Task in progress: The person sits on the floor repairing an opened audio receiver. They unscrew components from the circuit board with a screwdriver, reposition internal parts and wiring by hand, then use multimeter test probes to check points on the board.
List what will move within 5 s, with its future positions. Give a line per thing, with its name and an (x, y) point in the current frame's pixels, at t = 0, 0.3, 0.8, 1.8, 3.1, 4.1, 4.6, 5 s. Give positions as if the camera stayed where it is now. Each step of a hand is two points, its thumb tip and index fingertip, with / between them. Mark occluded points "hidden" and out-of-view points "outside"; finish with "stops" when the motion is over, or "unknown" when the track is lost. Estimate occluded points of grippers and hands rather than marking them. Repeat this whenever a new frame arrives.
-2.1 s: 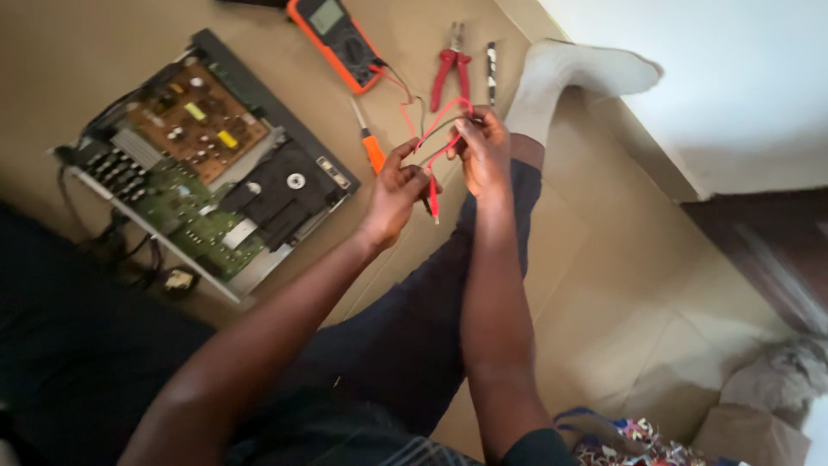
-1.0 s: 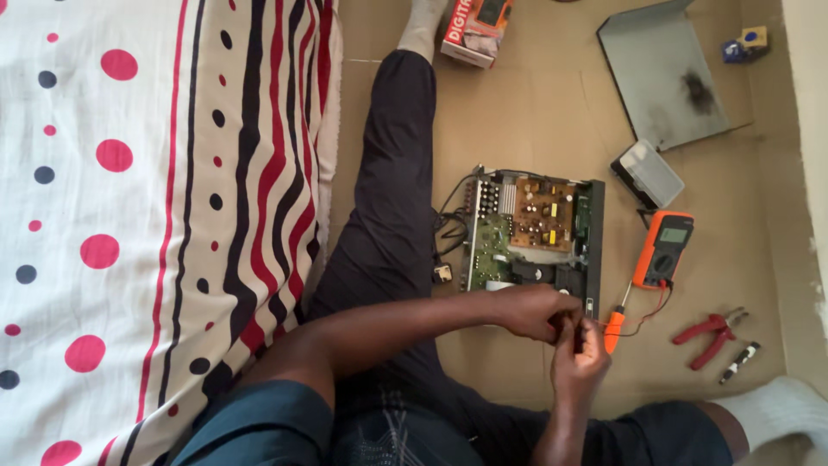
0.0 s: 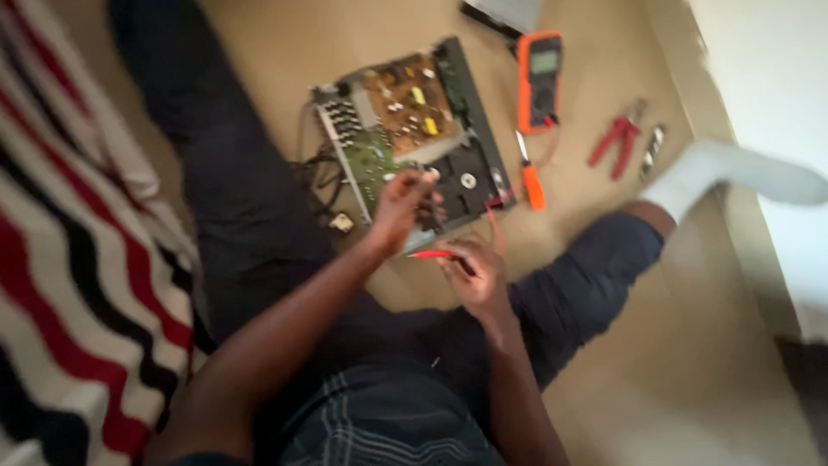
red multimeter test probe: (437, 255) (463, 250) (483, 218) (512, 194) (451, 229) (442, 224) (438, 219) (447, 214)
black multimeter test probe: (422, 188) (410, 193) (402, 236) (406, 224) (410, 259) (396, 215) (388, 201) (386, 189)
opened receiver chassis with circuit boards: (411, 142) (411, 142) (411, 142) (426, 143) (434, 146) stops
left hand: (429, 179)/(429, 183) (418, 191)/(417, 196) (420, 232)/(413, 229) (421, 222)/(407, 222) (422, 267)/(417, 269) (403, 228)/(399, 211) (400, 208)/(397, 199) (391, 195)/(392, 185)
right hand: (440, 260)/(443, 243) (465, 257)/(469, 248) (487, 230)/(490, 226) (510, 188)/(507, 197) (445, 231)/(447, 222) (438, 229)/(441, 221) (433, 221)/(436, 215) (443, 219)/(445, 209)

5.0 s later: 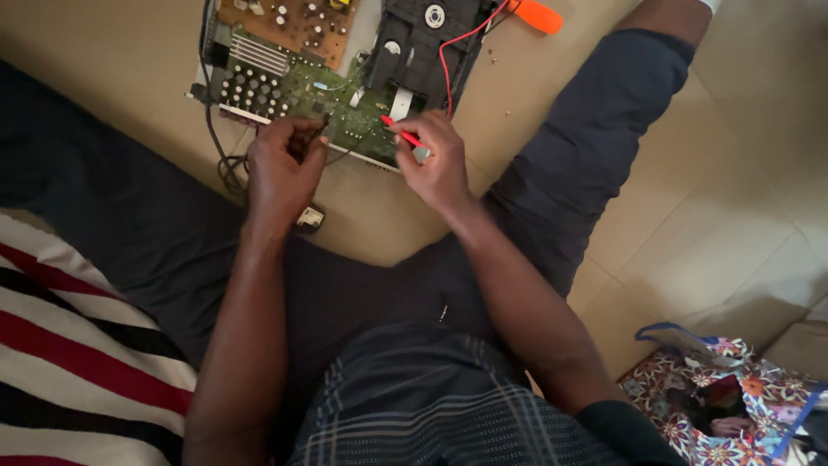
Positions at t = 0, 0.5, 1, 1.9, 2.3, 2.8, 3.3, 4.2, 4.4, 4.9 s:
red multimeter test probe: (402, 132) (399, 126) (397, 124) (394, 126) (391, 128) (389, 130) (391, 127) stops
black multimeter test probe: (314, 133) (349, 123) (348, 123) (346, 124) (346, 126) (350, 124) (349, 123) (316, 118) (322, 117) (331, 121)
left hand: (324, 138)/(319, 125) (349, 130)/(349, 119) (346, 130)/(346, 122) (347, 129)/(346, 119) (347, 133)/(347, 122) (345, 132)/(346, 122) (346, 131)/(347, 122) (320, 125)/(318, 111) (327, 125)/(324, 112) (333, 125)/(334, 116)
right hand: (401, 140)/(396, 128) (396, 129)/(391, 121) (394, 128)/(391, 119) (390, 130)/(384, 120) (385, 133)/(380, 121) (384, 133)/(381, 122) (386, 132)/(382, 121) stops

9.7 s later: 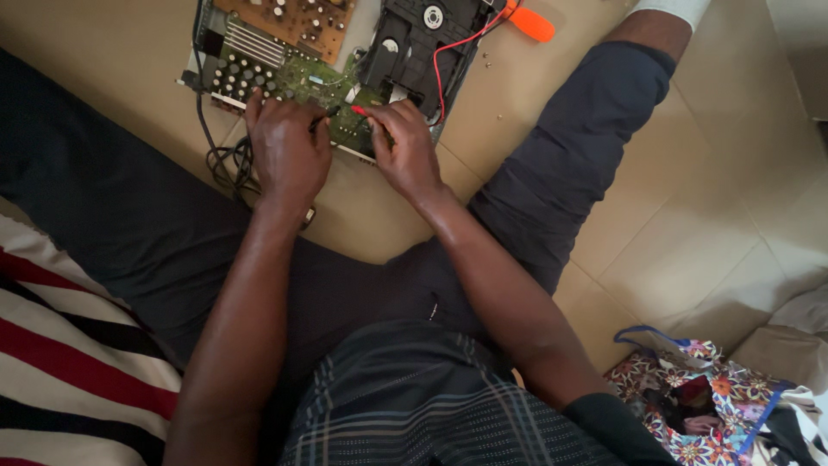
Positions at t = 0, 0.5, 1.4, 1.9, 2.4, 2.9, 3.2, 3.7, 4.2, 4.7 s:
right hand: (371, 121)/(369, 111) (375, 122)/(373, 111) (376, 121)/(373, 113) (375, 122)/(371, 112) (372, 121)/(372, 113) (375, 121)/(372, 112) (382, 120)/(378, 110) (377, 106)/(373, 95) (376, 117)/(365, 101) (378, 125)/(364, 100)

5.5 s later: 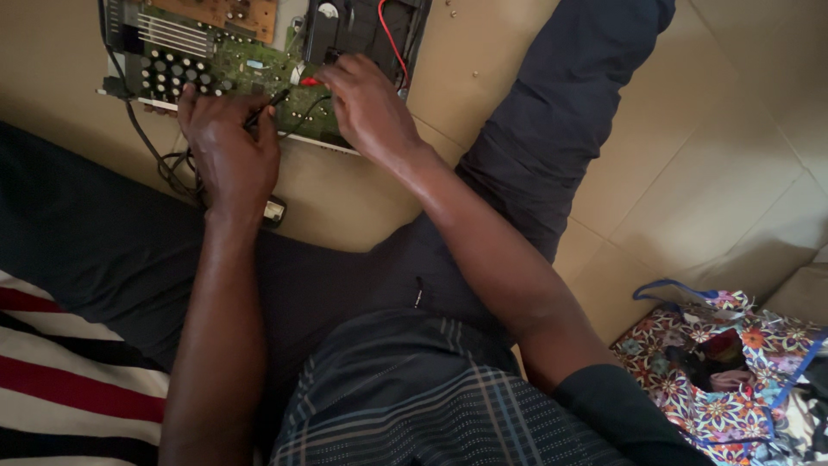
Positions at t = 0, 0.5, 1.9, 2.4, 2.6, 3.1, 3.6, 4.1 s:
right hand: (340, 97)/(320, 73) (335, 93)/(315, 74) (342, 96)/(321, 73) (341, 92)/(321, 74) (341, 95)/(324, 79) (331, 101)/(320, 85) (323, 111)/(325, 102) (325, 112)/(323, 101)

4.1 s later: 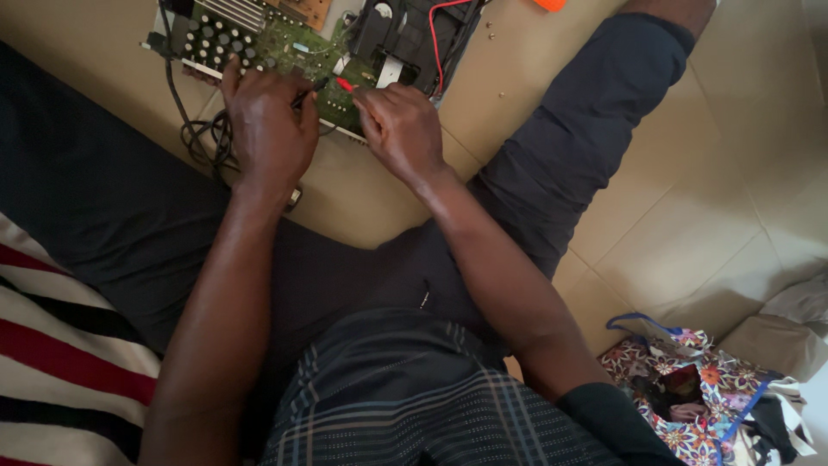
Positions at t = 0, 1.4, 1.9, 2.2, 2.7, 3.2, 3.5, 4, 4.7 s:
red multimeter test probe: (352, 89) (383, 103) (398, 87) (391, 78) (457, 48) (571, 13) (545, 30) (404, 152) (377, 163)
black multimeter test probe: (312, 89) (298, 99) (383, 180) (368, 163) (220, 45) (191, 39) (305, 89) (426, 171) (686, 149)
left hand: (306, 96)/(307, 88) (302, 100)/(300, 91) (388, 184)/(386, 175) (380, 166)/(383, 149) (233, 64)/(210, 32) (212, 51)/(206, 47) (321, 106)/(305, 105) (433, 189)/(431, 178) (390, 164)/(380, 112)
right hand: (358, 106)/(358, 96) (389, 113)/(386, 97) (401, 97)/(399, 85) (404, 94)/(396, 72) (470, 67)/(475, 53) (575, 46)/(584, 31) (554, 74)/(555, 59) (441, 180)/(439, 164) (663, 160)/(670, 155)

